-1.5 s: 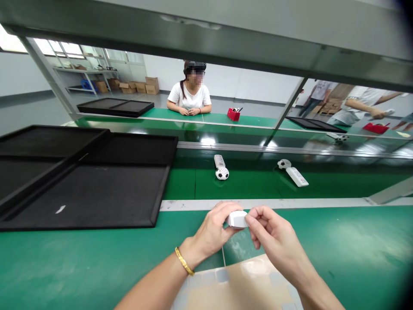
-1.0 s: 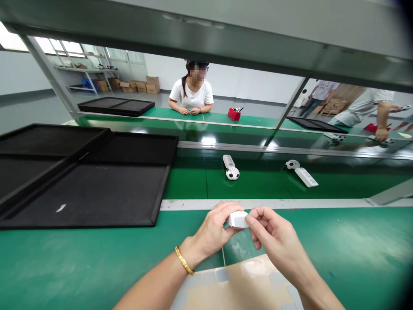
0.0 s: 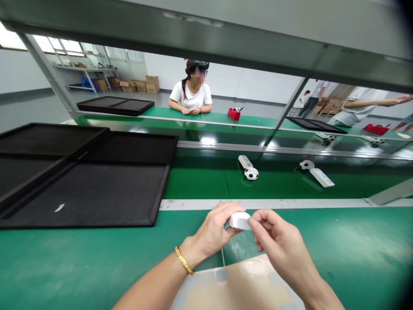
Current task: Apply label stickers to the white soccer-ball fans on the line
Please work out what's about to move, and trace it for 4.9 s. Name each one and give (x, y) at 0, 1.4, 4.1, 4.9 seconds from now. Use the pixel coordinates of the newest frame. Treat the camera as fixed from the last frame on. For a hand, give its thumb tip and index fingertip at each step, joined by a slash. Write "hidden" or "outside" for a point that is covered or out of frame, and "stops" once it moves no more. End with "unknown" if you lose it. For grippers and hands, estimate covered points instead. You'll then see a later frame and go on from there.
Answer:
white soccer-ball fan: (238, 220) (236, 218) (284, 168) (284, 168)
white soccer-ball fan: (248, 168) (248, 168) (256, 204) (235, 219)
left hand: (248, 230)/(247, 213) (247, 226)/(246, 212) (249, 196)/(242, 181) (240, 229)/(239, 211)
right hand: (251, 220)/(253, 231) (248, 215)/(250, 225) (266, 209)/(248, 213) (287, 275)/(279, 270)

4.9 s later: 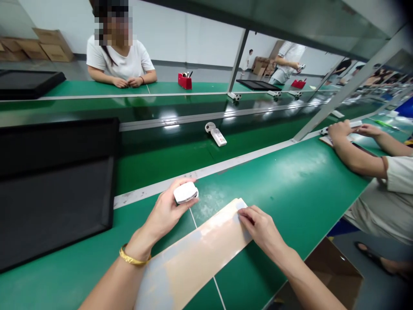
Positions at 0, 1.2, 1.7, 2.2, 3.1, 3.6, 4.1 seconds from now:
white soccer-ball fan: (185, 193) (210, 194) stops
small grey label sticker: hidden (238, 208) (215, 196) stops
left hand: (197, 199)/(195, 183) (217, 199)/(217, 185) stops
right hand: (243, 215)/(239, 214) (243, 202)/(246, 212) (222, 189)/(224, 195) (219, 189)/(223, 196) (219, 190)/(222, 197) (219, 191)/(221, 197) (222, 184)/(220, 181)

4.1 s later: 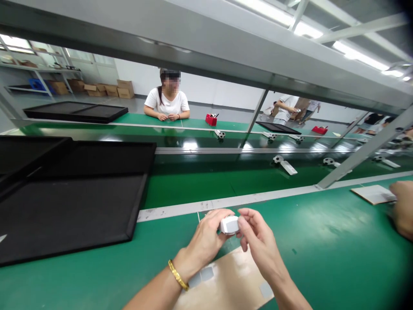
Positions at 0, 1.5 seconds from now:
white soccer-ball fan: (229, 226) (218, 174)
left hand: (236, 232)/(238, 219) (241, 271)/(251, 263)
right hand: (243, 217)/(240, 214) (275, 273)/(267, 269)

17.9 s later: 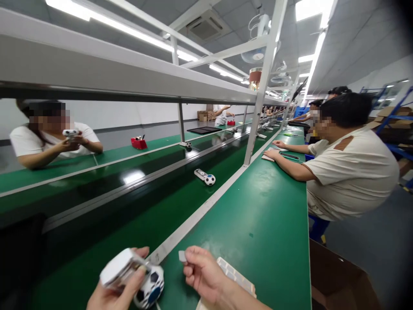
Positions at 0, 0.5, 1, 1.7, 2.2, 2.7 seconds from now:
white soccer-ball fan: hidden (150, 305) (157, 300) (161, 302) stops
small grey label sticker: (183, 256) (157, 292) outside outside outside outside
right hand: (184, 252)/(191, 257) (163, 272)/(173, 279) (152, 295)/(167, 298) (154, 299)/(169, 301) (157, 298)/(171, 299) (158, 298)/(173, 300)

